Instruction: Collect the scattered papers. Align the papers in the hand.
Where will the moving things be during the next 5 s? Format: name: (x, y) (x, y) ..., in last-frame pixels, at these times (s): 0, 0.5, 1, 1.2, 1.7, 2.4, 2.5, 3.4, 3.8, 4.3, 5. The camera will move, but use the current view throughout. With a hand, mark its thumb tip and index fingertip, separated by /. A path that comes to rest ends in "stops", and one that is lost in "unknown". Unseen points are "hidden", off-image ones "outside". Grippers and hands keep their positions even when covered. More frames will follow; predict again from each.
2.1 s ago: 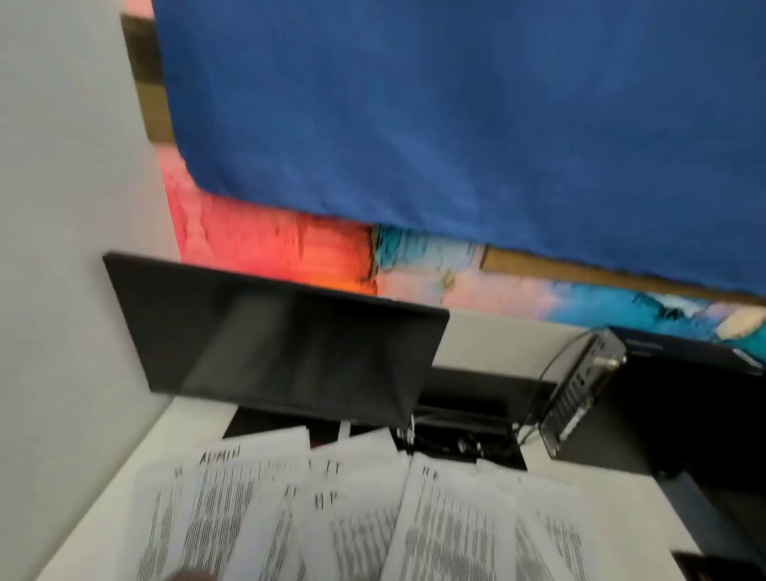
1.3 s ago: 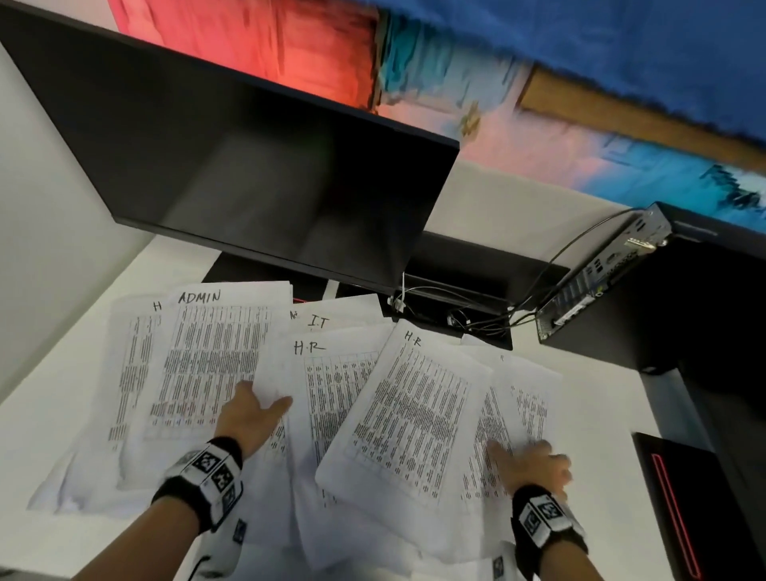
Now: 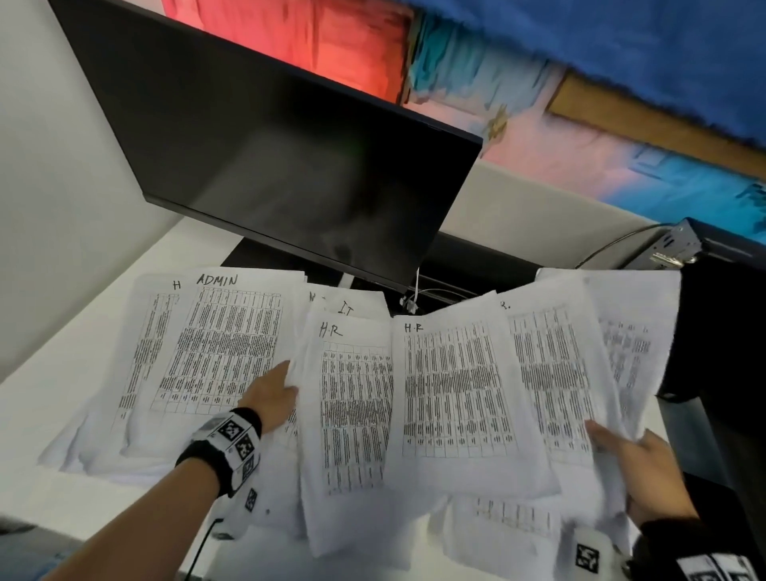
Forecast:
stack of printed papers: (449, 401) (351, 392) (379, 408) (363, 400) (297, 404) outside (14, 274) (279, 358) (288, 291) (271, 310) (264, 267)
left hand: (293, 387)/(285, 361) (321, 405)/(290, 373) (341, 390)/(297, 368) (349, 413)/(310, 376) (157, 362)/(53, 377) (99, 282)/(102, 239) (178, 308)/(178, 260) (318, 356)/(317, 311) (297, 273)/(254, 226) (305, 287)/(296, 253) (300, 263)/(278, 220)
right hand: (588, 426)/(592, 427) (721, 333)/(708, 363) (421, 433)/(454, 429) (416, 417)/(441, 426) (409, 431)/(418, 427) (403, 450)/(404, 441) (401, 444)/(407, 437) (429, 395)/(444, 354) (390, 334)/(420, 297) (401, 331)/(415, 305) (397, 300)/(408, 271)

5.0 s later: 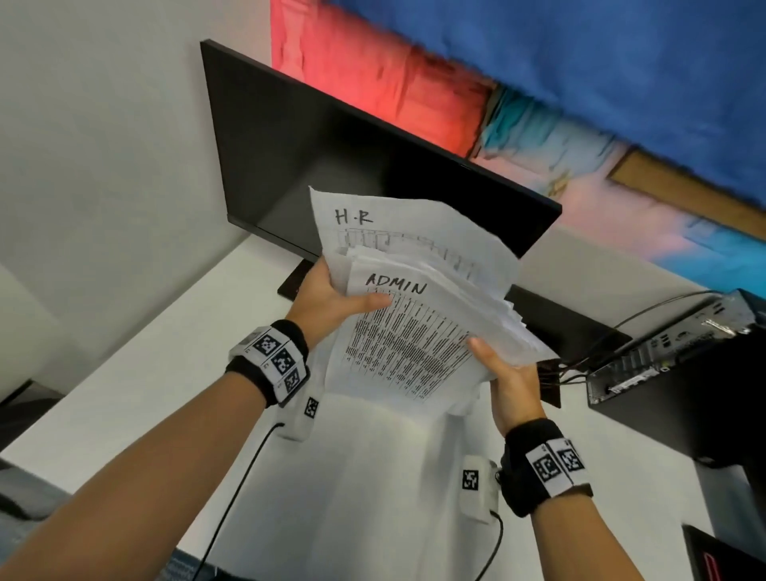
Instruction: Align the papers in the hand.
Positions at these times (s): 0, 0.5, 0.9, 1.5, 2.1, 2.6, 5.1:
stack of printed papers: (419, 317) (434, 316) (413, 305) (438, 379) (425, 364) (428, 342) (430, 368)
left hand: (391, 301)/(367, 258) (399, 280)/(399, 264) (349, 264)/(351, 249) (325, 328)/(328, 301) (345, 347)/(346, 314) (343, 319)/(332, 293) (308, 394)/(308, 332)
right hand: (473, 343)/(481, 316) (458, 348)/(478, 320) (489, 367)/(486, 358) (529, 398)/(529, 377) (490, 411)/(506, 386) (490, 388)/(502, 380) (490, 397)/(503, 399)

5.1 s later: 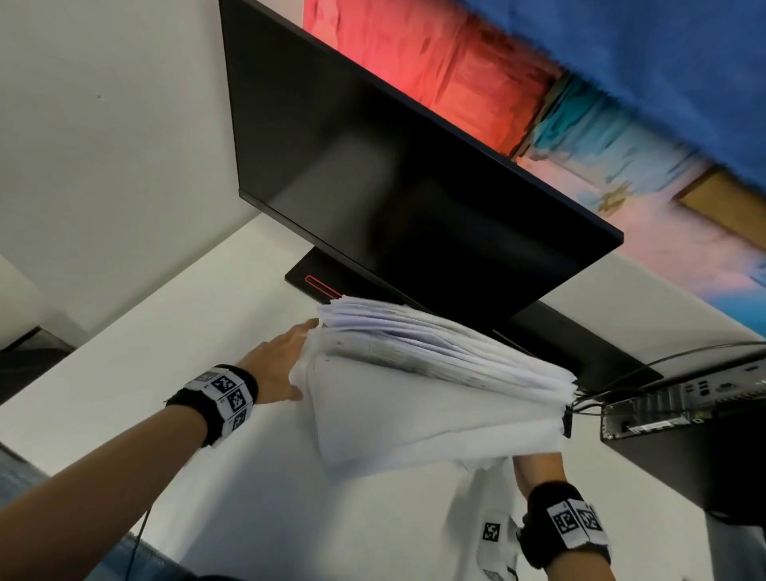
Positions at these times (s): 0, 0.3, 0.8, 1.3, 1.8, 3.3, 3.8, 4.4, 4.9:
stack of printed papers: (437, 383) (454, 388) (476, 350) (452, 353) (461, 353) (440, 374) (452, 359) (445, 362) (451, 364)
left hand: (304, 397)/(312, 328) (357, 394)/(344, 312) (371, 329)/(374, 304) (376, 316)/(368, 303) (380, 306)/(373, 295) (369, 270)/(367, 281) (390, 304)/(374, 294) (370, 270)/(366, 284) (389, 334)/(375, 312)
right hand: (498, 422)/(510, 424) (536, 404)/(529, 393) (550, 434)/(566, 414) (506, 407)/(524, 395) (526, 405)/(547, 395) (527, 418)/(560, 375) (520, 411)/(539, 386) (563, 386)/(542, 376) (508, 424)/(522, 401)

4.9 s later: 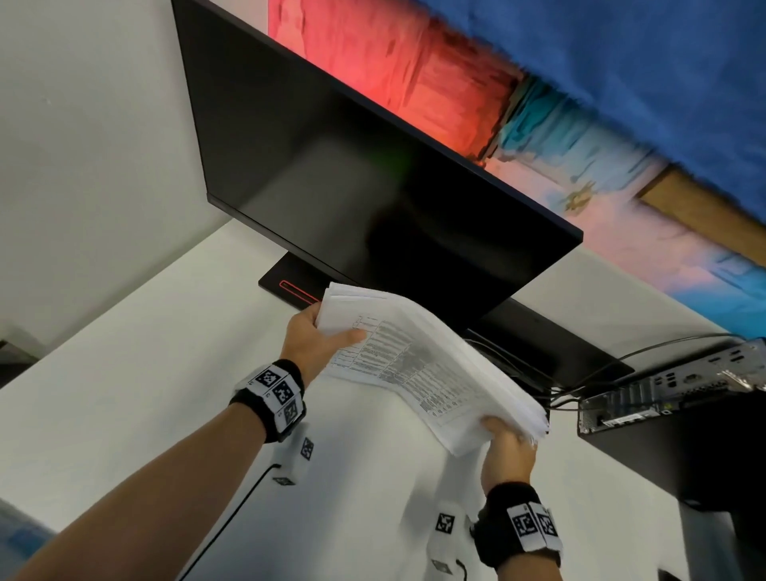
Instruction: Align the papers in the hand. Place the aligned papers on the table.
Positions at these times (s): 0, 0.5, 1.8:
stack of printed papers: (425, 365) (424, 358) (405, 356)
left hand: (362, 338)/(347, 315) (351, 343)/(354, 325) (329, 349)/(328, 346)
right hand: (483, 424)/(497, 400) (466, 419)/(484, 401) (412, 421)/(418, 407)

